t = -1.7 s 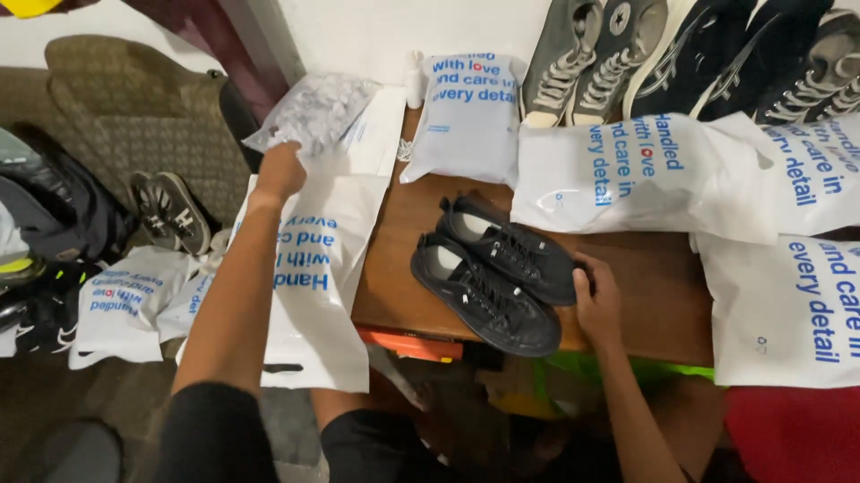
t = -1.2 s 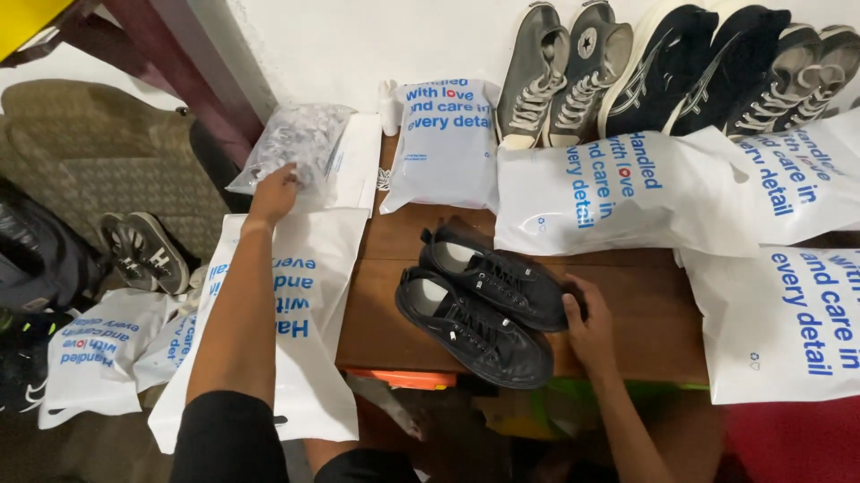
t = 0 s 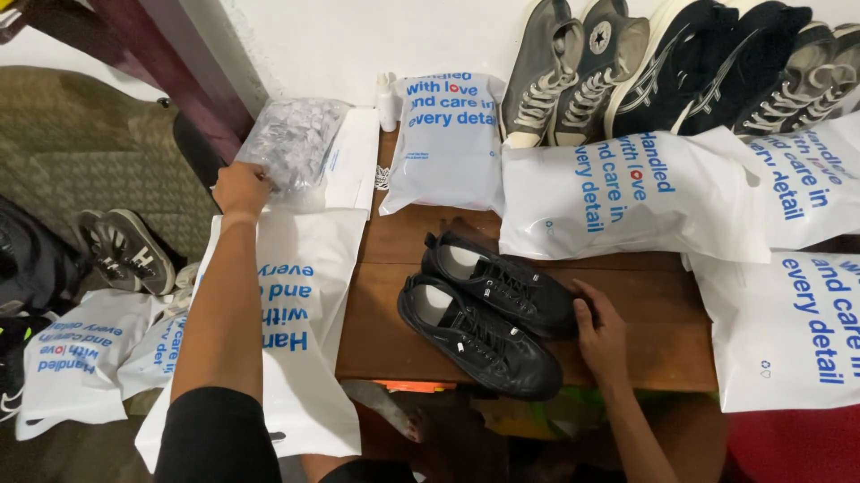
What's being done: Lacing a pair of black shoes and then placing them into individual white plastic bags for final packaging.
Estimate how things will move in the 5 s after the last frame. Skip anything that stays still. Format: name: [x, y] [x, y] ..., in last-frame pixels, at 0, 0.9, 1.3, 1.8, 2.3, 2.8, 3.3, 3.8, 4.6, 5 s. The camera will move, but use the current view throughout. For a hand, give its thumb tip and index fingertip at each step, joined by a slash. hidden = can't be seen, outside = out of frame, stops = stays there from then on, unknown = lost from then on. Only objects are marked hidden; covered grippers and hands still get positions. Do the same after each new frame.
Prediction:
black low-top sneaker: [504, 284] [504, 284] [504, 284] [504, 284] [504, 284] [504, 284] [504, 284] [518, 286] [525, 301] [525, 301]
black low-top sneaker: [478, 338] [478, 338] [478, 338] [478, 338] [478, 338] [478, 338] [478, 338] [478, 338] [493, 345] [496, 341]
small white silica gel packet: hidden hidden hidden [500, 313] [524, 270] hidden hidden hidden hidden hidden
small white silica gel packet: hidden hidden hidden [488, 321] [448, 345] [436, 325] hidden hidden hidden hidden
left hand: [266, 182]/[264, 174] [258, 182]/[254, 175] [258, 195]/[254, 174] [490, 333]/[492, 312] [453, 355]/[452, 342] [437, 333]/[437, 319] [473, 289]/[475, 285] [472, 253]/[471, 260] [470, 277]/[495, 260] [450, 310]/[443, 313]
right hand: [580, 297]/[574, 279] [584, 299]/[576, 279] [587, 298]/[581, 280] [582, 313]/[586, 296] [527, 272]/[519, 268] [564, 292]/[560, 280] [618, 324]/[615, 309] [568, 340]/[587, 307] [528, 400]/[559, 349] [530, 394]/[558, 347]

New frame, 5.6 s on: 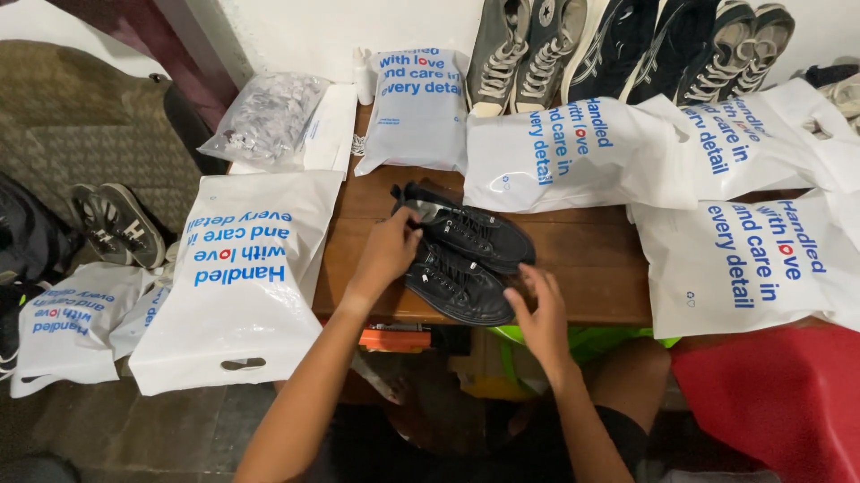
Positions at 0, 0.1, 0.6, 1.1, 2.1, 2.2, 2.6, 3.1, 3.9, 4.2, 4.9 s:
black low-top sneaker: [454, 282] [454, 281] [454, 280] [454, 280] [441, 275] [439, 278] [433, 274] [438, 277] [449, 281] stops
small white spray bottle: [364, 76] [364, 76] [364, 76] [364, 76] [364, 76] [364, 76] [364, 76] [364, 76] [364, 76] [364, 76] [362, 59]
left hand: [420, 234]/[420, 227] [428, 222]/[422, 216] [446, 225]/[426, 229] [443, 205]/[440, 204] [413, 247]/[436, 216] [415, 248]/[438, 218] [415, 246]/[436, 217] [415, 246]/[434, 211] [398, 181]/[406, 164] [358, 122]/[353, 107] [370, 78]/[368, 57]
right hand: [505, 291]/[519, 267] [520, 277]/[530, 257] [519, 281]/[535, 258] [515, 281]/[527, 255] [486, 296]/[502, 270] [471, 301]/[477, 288] [461, 292]/[465, 268] [437, 293]/[428, 263] [559, 257]/[558, 242] [544, 257]/[554, 248] [538, 258]/[556, 246]

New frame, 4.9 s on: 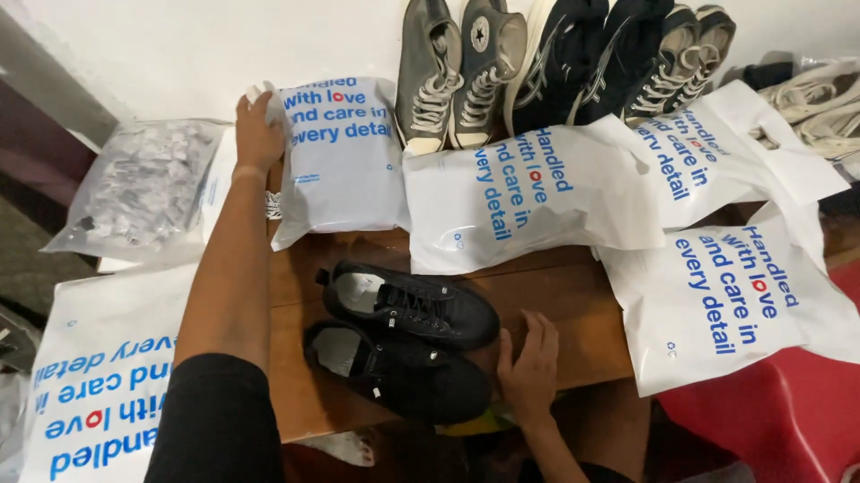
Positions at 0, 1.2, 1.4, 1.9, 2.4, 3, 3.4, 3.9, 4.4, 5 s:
small white spray bottle: [258, 99] [348, 373] [403, 404] [442, 436] [487, 425] [493, 414] [384, 417] [389, 321] [322, 197] [265, 137]
left hand: [274, 119]/[267, 92] [384, 338]/[317, 357] [428, 369]/[373, 398] [420, 424]/[389, 381] [343, 363]/[331, 340] [288, 362]/[286, 346] [256, 378]/[275, 336] [245, 380]/[266, 338] [259, 374]/[277, 335] [272, 374]/[277, 338]
right hand: [506, 331]/[523, 312] [531, 348]/[546, 323] [444, 405]/[465, 336] [417, 428]/[431, 336] [471, 408]/[484, 331] [470, 402]/[476, 332] [378, 415]/[341, 367] [381, 327]/[355, 276] [301, 203]/[316, 155] [266, 131]/[252, 112]

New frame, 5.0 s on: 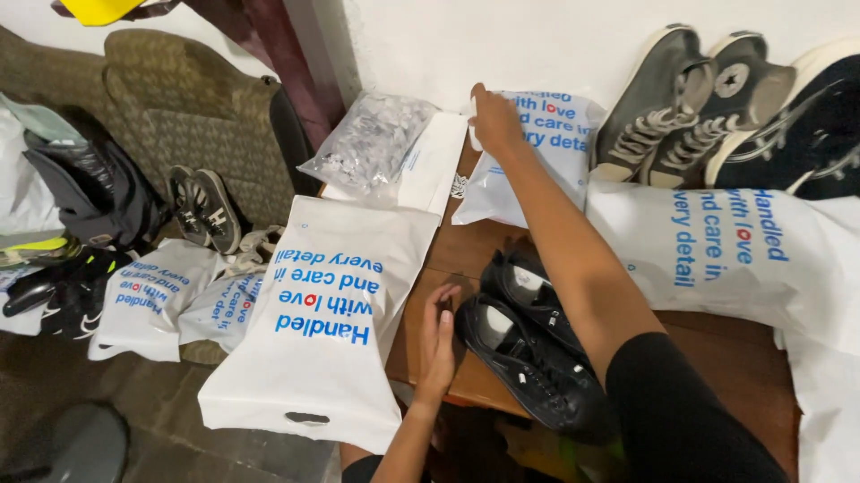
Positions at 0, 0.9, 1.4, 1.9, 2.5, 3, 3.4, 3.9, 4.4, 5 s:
white plastic bag with blue lettering: [430, 164] [430, 164] [436, 149] [435, 148] [433, 150] [429, 143] [424, 140] [431, 108] [433, 191] [413, 262]
left hand: [446, 312]/[449, 287] [447, 311]/[449, 286] [432, 204]/[434, 198] [407, 180]/[401, 156] [396, 180]/[393, 164] [416, 195]/[407, 167] [419, 198]/[401, 162] [403, 192]/[408, 174] [359, 217]/[464, 193] [400, 258]/[404, 234]
right hand: [477, 119]/[473, 101] [477, 133]/[463, 130] [446, 189]/[440, 191] [450, 163]/[437, 152] [432, 179]/[438, 173] [437, 156]/[436, 158] [455, 132]/[438, 130] [437, 35]/[437, 40] [434, 269]/[422, 251] [486, 342]/[492, 316]

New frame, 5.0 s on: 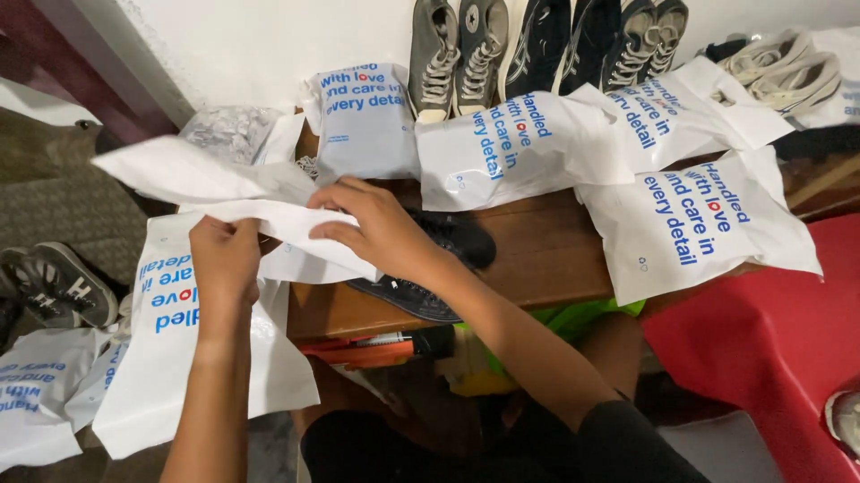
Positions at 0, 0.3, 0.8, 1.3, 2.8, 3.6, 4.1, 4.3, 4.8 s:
black low-top sneaker: [454, 239] [454, 239] [454, 239] [454, 239] [454, 239] [454, 239] [454, 239] [454, 239] [437, 233]
black low-top sneaker: [410, 295] [410, 295] [410, 295] [410, 295] [410, 295] [410, 295] [410, 295] [410, 295] [402, 277]
white plastic bag with blue lettering: [249, 201] [326, 220] [387, 238] [382, 257] [361, 148] [452, 299] [346, 300] [303, 300] [194, 301]
left hand: [254, 219]/[254, 200] [295, 176]/[293, 171] [358, 169]/[368, 162] [415, 236]/[406, 222] unknown
right hand: [311, 227]/[312, 209] [308, 194]/[314, 163] [377, 196]/[380, 180] [446, 240]/[448, 230] [461, 171]/[462, 142] [548, 195]/[556, 173] [508, 181]/[515, 163] [408, 232]/[407, 210] [381, 241]/[381, 243]

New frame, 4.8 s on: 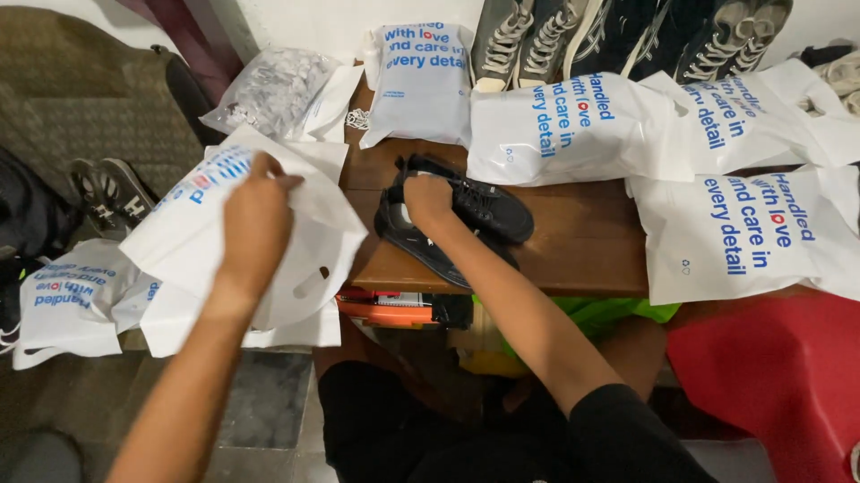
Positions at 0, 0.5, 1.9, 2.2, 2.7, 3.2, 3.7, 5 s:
black low-top sneaker: [477, 204] [449, 242] [499, 232] [537, 255] [548, 259] [598, 246] [551, 279] [546, 277]
black low-top sneaker: [433, 246] [405, 199] [515, 178] [532, 207] [544, 211] [603, 184] [551, 227] [547, 225]
white plastic bag with blue lettering: [242, 228] [262, 218] [277, 216] [312, 211] [382, 216] [390, 221] [386, 226] [418, 221]
left hand: [274, 199]/[300, 184] [331, 244]/[340, 222] [338, 223]/[339, 205] [374, 196]/[372, 188] [417, 202]/[420, 198] [438, 210]/[439, 211] [442, 212]/[442, 218] [508, 219]/[507, 205]
right hand: [418, 206]/[417, 208] [435, 210]/[442, 215] [542, 227]/[548, 224] [570, 228]/[574, 226] [572, 236]/[574, 228] [660, 225]/[649, 214] [600, 263]/[583, 248] [546, 252]/[544, 234]

